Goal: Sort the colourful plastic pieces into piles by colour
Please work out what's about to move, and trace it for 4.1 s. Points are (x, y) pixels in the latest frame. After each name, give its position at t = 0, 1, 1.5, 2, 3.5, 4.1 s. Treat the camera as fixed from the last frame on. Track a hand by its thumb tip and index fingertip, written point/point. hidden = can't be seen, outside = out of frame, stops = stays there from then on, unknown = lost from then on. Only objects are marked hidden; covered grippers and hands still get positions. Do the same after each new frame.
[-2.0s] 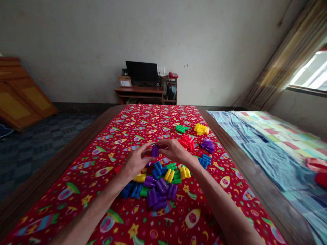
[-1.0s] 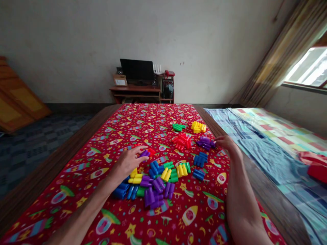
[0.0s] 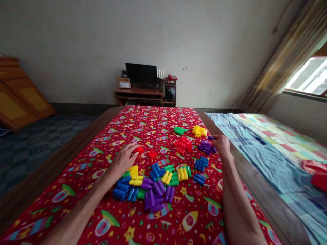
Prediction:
purple plastic piece: (211, 138) (212, 146) (212, 146) (212, 146) hidden hidden
blue plastic piece: (158, 169) (157, 170) (161, 154) (160, 154) hidden hidden
blue plastic piece: (153, 175) (149, 165) (144, 158) (158, 153) hidden hidden
blue plastic piece: hidden hidden (160, 172) (160, 172) (155, 170) (146, 165)
green plastic piece: (169, 168) (169, 168) (169, 168) (169, 168) (167, 161) (156, 169)
green plastic piece: hidden (159, 181) (159, 181) (159, 181) (158, 175) (153, 175)
left hand: (138, 152)/(141, 147) (151, 166)/(152, 157) (147, 160)/(145, 156) (155, 158)/(154, 149) (157, 176)/(159, 169) (148, 170)/(150, 164)
right hand: (214, 140)/(211, 138) (158, 167)/(154, 166) (164, 156)/(162, 157) (160, 153)/(159, 157) (171, 161)/(163, 159) (157, 176)/(149, 175)

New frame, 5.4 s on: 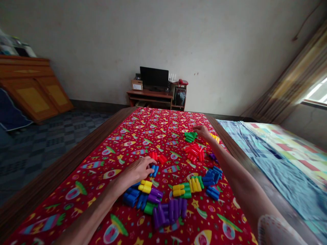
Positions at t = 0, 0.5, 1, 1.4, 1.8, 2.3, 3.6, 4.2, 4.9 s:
green plastic piece: (186, 195) (186, 195) (187, 168) (188, 150) (190, 131) (193, 135) hidden hidden hidden
green plastic piece: (187, 187) (187, 187) (181, 184) (163, 172) (162, 165) (164, 157) (194, 136) hidden hidden
green plastic piece: (132, 179) (132, 179) (132, 179) (132, 179) (132, 179) (132, 179) (132, 179) (141, 173) (155, 164)
red plastic piece: (128, 174) (128, 174) (128, 174) (128, 174) (128, 174) (128, 174) hidden (136, 170) hidden
yellow plastic piece: (142, 174) (142, 174) (142, 174) (142, 174) (142, 174) (142, 174) (142, 174) (147, 171) (155, 155)
yellow plastic piece: (195, 184) (195, 184) (190, 187) (174, 170) stops
left hand: (150, 170)/(155, 167) (154, 166)/(158, 165) (184, 204)/(185, 192) (164, 176)/(168, 166) (166, 169)/(170, 156) (163, 159)/(160, 148) (149, 165)/(150, 154) (138, 173)/(144, 168) (156, 157)/(154, 154)
right hand: (194, 131)/(191, 131) (192, 151)/(188, 152) (197, 188)/(183, 179) (189, 156)/(181, 147) (192, 133)/(189, 133) (172, 148)/(166, 148) unknown

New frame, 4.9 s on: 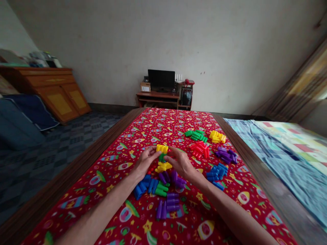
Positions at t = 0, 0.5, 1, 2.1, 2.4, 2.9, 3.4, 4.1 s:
green plastic piece: (162, 158) (184, 148) (203, 135) hidden hidden hidden hidden hidden
green plastic piece: (161, 190) (161, 190) (161, 190) (164, 180) (194, 130) (197, 134) hidden hidden
yellow plastic piece: (162, 149) (162, 155) (158, 155) (158, 155) (158, 155) (158, 155) (158, 155) (166, 154)
yellow plastic piece: (154, 178) (154, 178) (154, 178) (153, 162) (153, 158) stops
left hand: (163, 151)/(161, 149) (163, 155)/(159, 155) (155, 155)/(157, 156) (154, 154)/(159, 151) (153, 153)/(157, 152) (152, 153)/(156, 152) (153, 152)/(156, 150) (154, 154)/(154, 145)
right hand: (165, 159)/(164, 152) (183, 143)/(180, 144) (206, 134)/(200, 133) (161, 184)/(156, 176) (193, 134)/(190, 126) (194, 128)/(193, 126) (189, 132)/(186, 135) (172, 156)/(168, 155)

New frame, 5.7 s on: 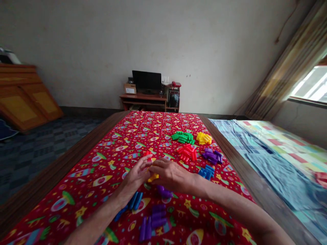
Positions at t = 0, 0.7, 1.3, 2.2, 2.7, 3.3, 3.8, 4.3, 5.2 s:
yellow plastic piece: (153, 160) (191, 144) (208, 137) hidden hidden hidden hidden hidden hidden
yellow plastic piece: (166, 174) (166, 174) (166, 174) (169, 175) (206, 132) (209, 135) hidden hidden hidden
yellow plastic piece: (153, 178) (153, 178) (153, 178) (155, 175) (153, 177) (152, 168) (190, 125) (205, 134) hidden
left hand: (153, 169)/(152, 156) (140, 173)/(143, 167) (142, 177)/(150, 170) (148, 176)/(157, 172) (148, 178)/(156, 173) (151, 169)/(151, 166) (146, 162)/(148, 160) (140, 160)/(144, 158) (136, 159)/(141, 158)

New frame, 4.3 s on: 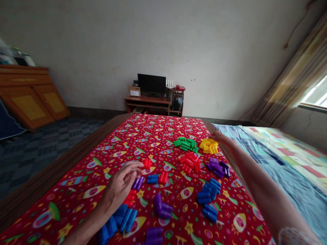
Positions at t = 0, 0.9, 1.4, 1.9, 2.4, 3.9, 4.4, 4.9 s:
blue plastic piece: (153, 179) (153, 179) (153, 179) (153, 179) (153, 179) (153, 179) (169, 170) (199, 193)
blue plastic piece: (107, 230) (107, 230) (107, 230) (107, 230) (107, 230) (107, 230) (107, 230) (117, 223)
left hand: (138, 171)/(142, 169) (133, 169)/(140, 167) (139, 174)/(146, 174) (140, 175)/(148, 175) (140, 177)/(148, 177) (134, 172)/(140, 171) (131, 189)/(128, 185) (127, 217)/(135, 198)
right hand: (209, 136)/(210, 141) (206, 149)/(206, 153) (215, 161)/(211, 161) (214, 168)/(212, 170) (211, 199)/(204, 182) (184, 183)/(176, 180) (168, 177)/(165, 174) (212, 190)/(205, 181)

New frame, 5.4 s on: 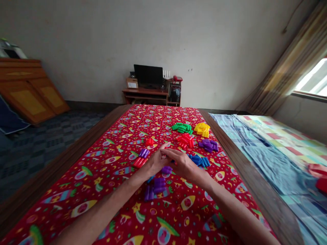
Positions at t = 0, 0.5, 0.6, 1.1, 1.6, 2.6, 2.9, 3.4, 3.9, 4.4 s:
blue plastic piece: (165, 163) (192, 155) (193, 155) (190, 155) (190, 155) hidden hidden hidden hidden hidden
blue plastic piece: (146, 163) (155, 160) (153, 157) (169, 156) (199, 145) (200, 157) hidden hidden hidden hidden
blue plastic piece: (150, 180) (150, 180) (150, 180) (150, 180) (150, 180) (151, 175) (164, 161) (193, 155) (194, 159) (194, 159)
purple plastic piece: (165, 169) (165, 169) (165, 169) (165, 169) (165, 169) (165, 169) (164, 168) (162, 165) (160, 162) (165, 164)
left hand: (173, 155)/(172, 143) (155, 165)/(160, 158) (156, 159)/(160, 151) (170, 161)/(170, 156) (156, 150)/(160, 148) (151, 176)/(157, 167) (167, 165)/(168, 157) (169, 177)/(174, 169) (164, 164)/(165, 162) (163, 168)/(166, 154)
right hand: (167, 164)/(157, 152) (190, 157)/(187, 152) (189, 157)/(187, 153) (180, 155)/(176, 154) (198, 149)/(196, 150) (178, 164)/(176, 167) (167, 174)/(159, 163) (193, 158)/(189, 156) (173, 168)/(166, 166) (169, 168)/(161, 160)

